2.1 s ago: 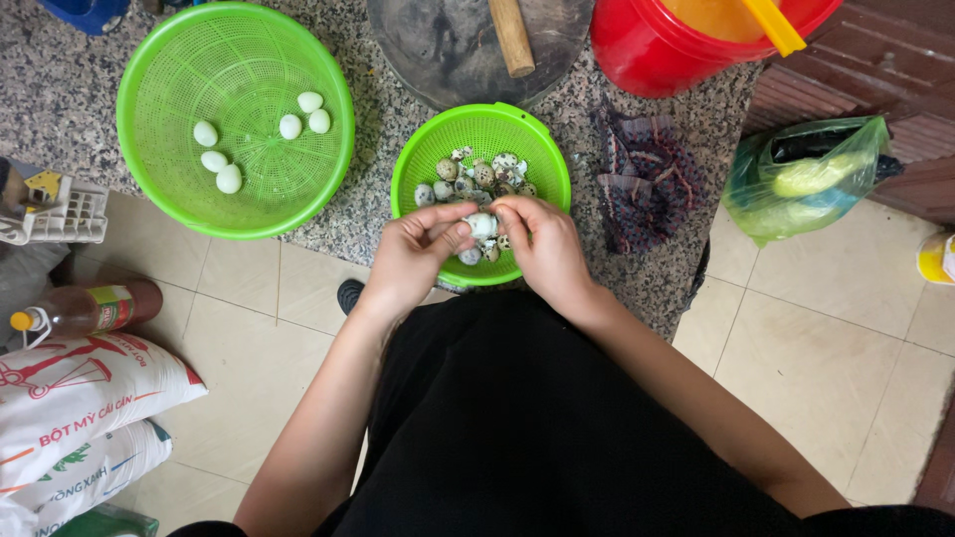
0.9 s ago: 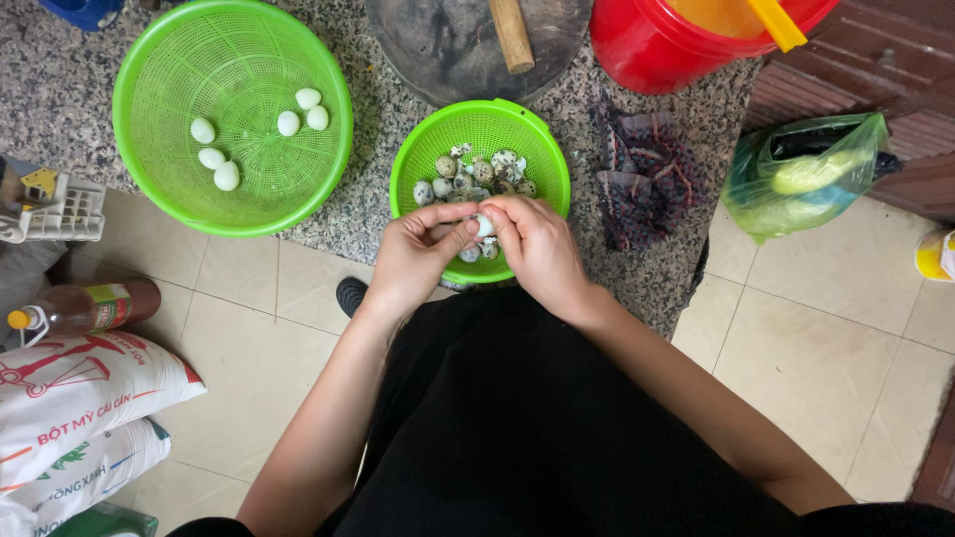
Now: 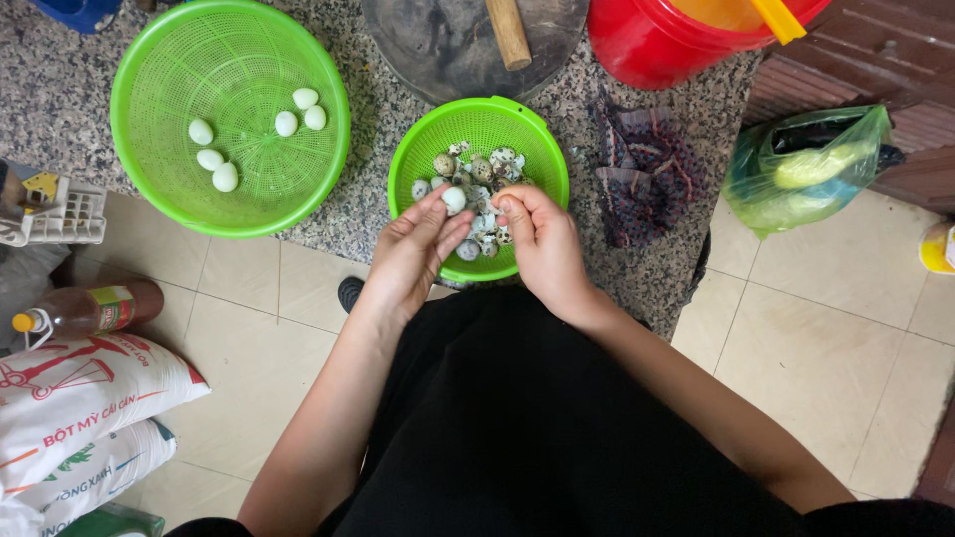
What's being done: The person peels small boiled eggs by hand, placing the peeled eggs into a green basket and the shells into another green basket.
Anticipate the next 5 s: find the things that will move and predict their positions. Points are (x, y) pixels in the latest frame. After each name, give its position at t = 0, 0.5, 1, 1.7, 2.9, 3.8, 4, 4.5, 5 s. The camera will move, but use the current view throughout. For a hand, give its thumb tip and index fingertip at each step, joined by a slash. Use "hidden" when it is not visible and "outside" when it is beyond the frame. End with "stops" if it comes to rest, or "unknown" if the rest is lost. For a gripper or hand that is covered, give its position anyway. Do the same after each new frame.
white quail egg: (454, 198) (448, 191) (466, 197) (472, 203) (468, 200) (478, 208) (478, 203) (467, 201) (468, 203)
left hand: (436, 205)/(451, 190) (433, 201)/(447, 186) (448, 208)/(466, 192) (453, 213)/(471, 197) (456, 213)/(466, 186) (471, 224)/(475, 195) (465, 219)/(468, 188) (469, 211)/(473, 188) (454, 208)/(473, 186)
right hand: (505, 201)/(497, 200) (490, 215)/(500, 219) (487, 212)/(486, 181) (486, 220)/(482, 203) (491, 209)/(492, 187) (497, 207)/(493, 203) (502, 204)/(495, 201) (490, 212)/(488, 211) (509, 197)/(501, 198)

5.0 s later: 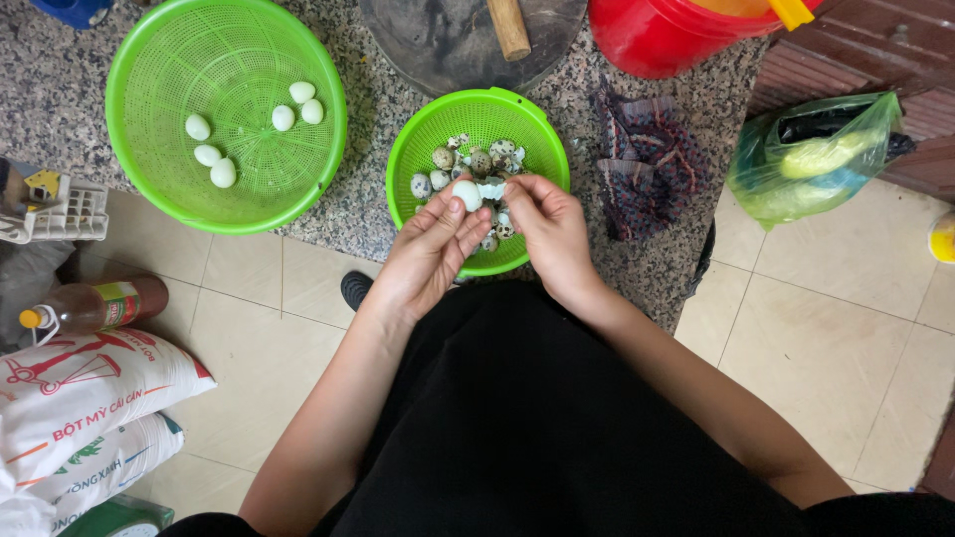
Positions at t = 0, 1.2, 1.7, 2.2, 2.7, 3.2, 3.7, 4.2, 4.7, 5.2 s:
white quail egg: (467, 195) (451, 195) (445, 186) (469, 202) (468, 206) (473, 211) (436, 201) (330, 163) (230, 91) (230, 91)
left hand: (453, 201)/(472, 179) (436, 199)/(457, 176) (436, 195)/(440, 161) (463, 222)/(451, 161) (466, 212)/(451, 168) (475, 224)/(456, 168) (435, 213)/(416, 146) (329, 170)/(286, 126) (452, 181)/(468, 150) (453, 176)/(455, 165)
right hand: (508, 189)/(500, 190) (541, 175)/(531, 178) (517, 189)/(515, 170) (481, 209)/(482, 185) (487, 211)/(480, 191) (498, 206)/(492, 198) (521, 201)/(516, 183) (555, 211)/(543, 196) (535, 198)/(532, 182) (555, 198)/(545, 184)

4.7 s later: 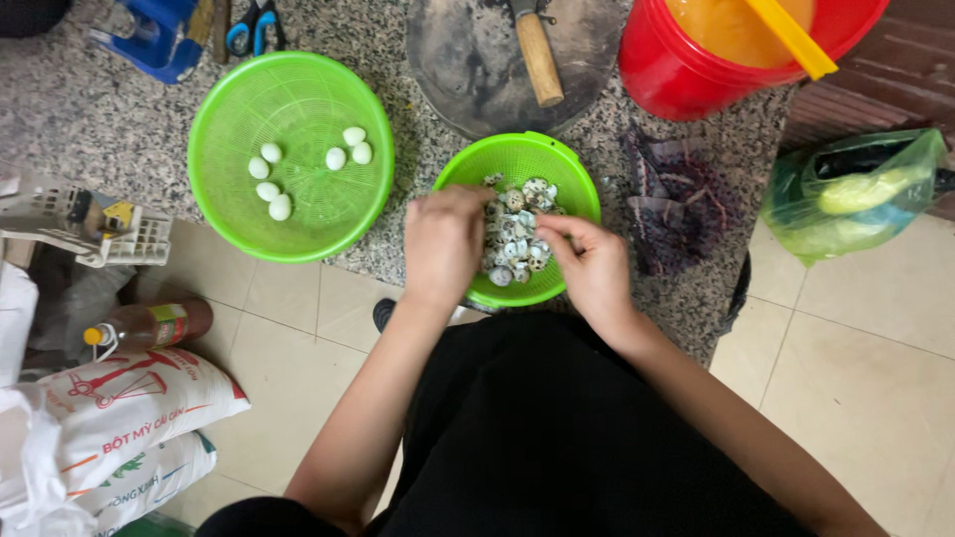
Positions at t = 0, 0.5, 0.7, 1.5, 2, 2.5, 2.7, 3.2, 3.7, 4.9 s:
brown speckled quail egg: hidden hidden hidden (594, 200) (522, 223) (510, 227) stops
left hand: (466, 215)/(480, 187) (468, 211)/(470, 201) (479, 216)/(475, 195) (483, 228)/(487, 205) (501, 220)/(518, 218) (490, 218)/(508, 231) (493, 227)/(505, 227) (493, 228)/(500, 214) (491, 228)/(495, 214) (489, 233)/(487, 226)
right hand: (543, 232)/(541, 217) (561, 232)/(552, 218) (561, 230)/(553, 215) (590, 211)/(594, 190) (517, 233)/(517, 209) (501, 240)/(506, 215) (494, 254)/(507, 197) (502, 244)/(505, 199) (505, 240)/(504, 204) (509, 235)/(510, 208)

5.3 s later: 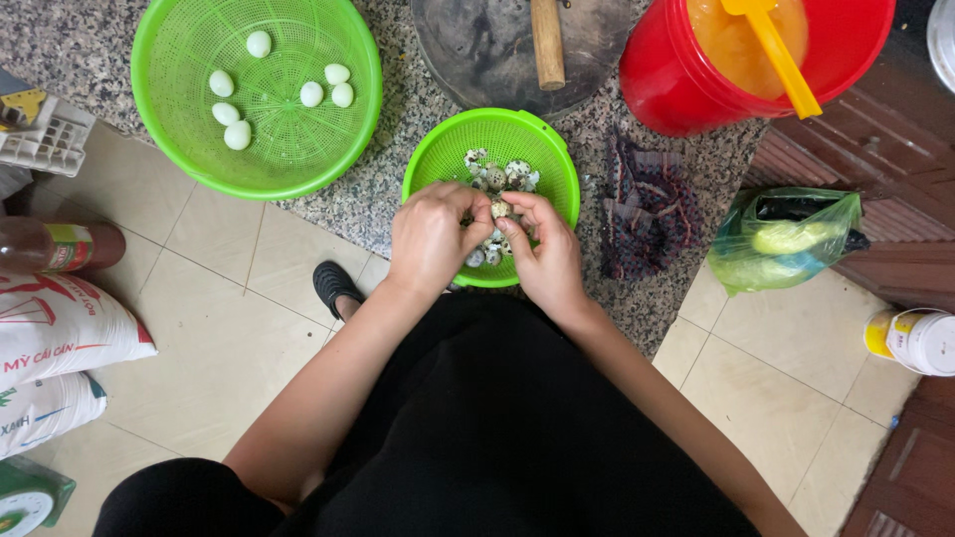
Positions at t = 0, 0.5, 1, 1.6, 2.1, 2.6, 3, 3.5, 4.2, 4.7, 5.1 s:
left hand: (489, 216)/(479, 213) (487, 209)/(477, 206) (481, 204)/(477, 200) (479, 197)/(486, 202) (491, 204)/(496, 183) (488, 198)/(495, 195) (488, 200)/(492, 192) (484, 195)/(491, 192) (482, 197)/(498, 201) (493, 205)/(496, 192) (495, 212)/(499, 199)
right hand: (501, 222)/(506, 196) (499, 222)/(505, 196) (522, 210)/(516, 188) (509, 218)/(519, 192) (507, 220)/(518, 196) (506, 221)/(509, 193) (507, 220)/(508, 196) (509, 219)/(512, 196) (513, 221)/(528, 208) (503, 220)/(506, 186) (506, 223)/(503, 195)

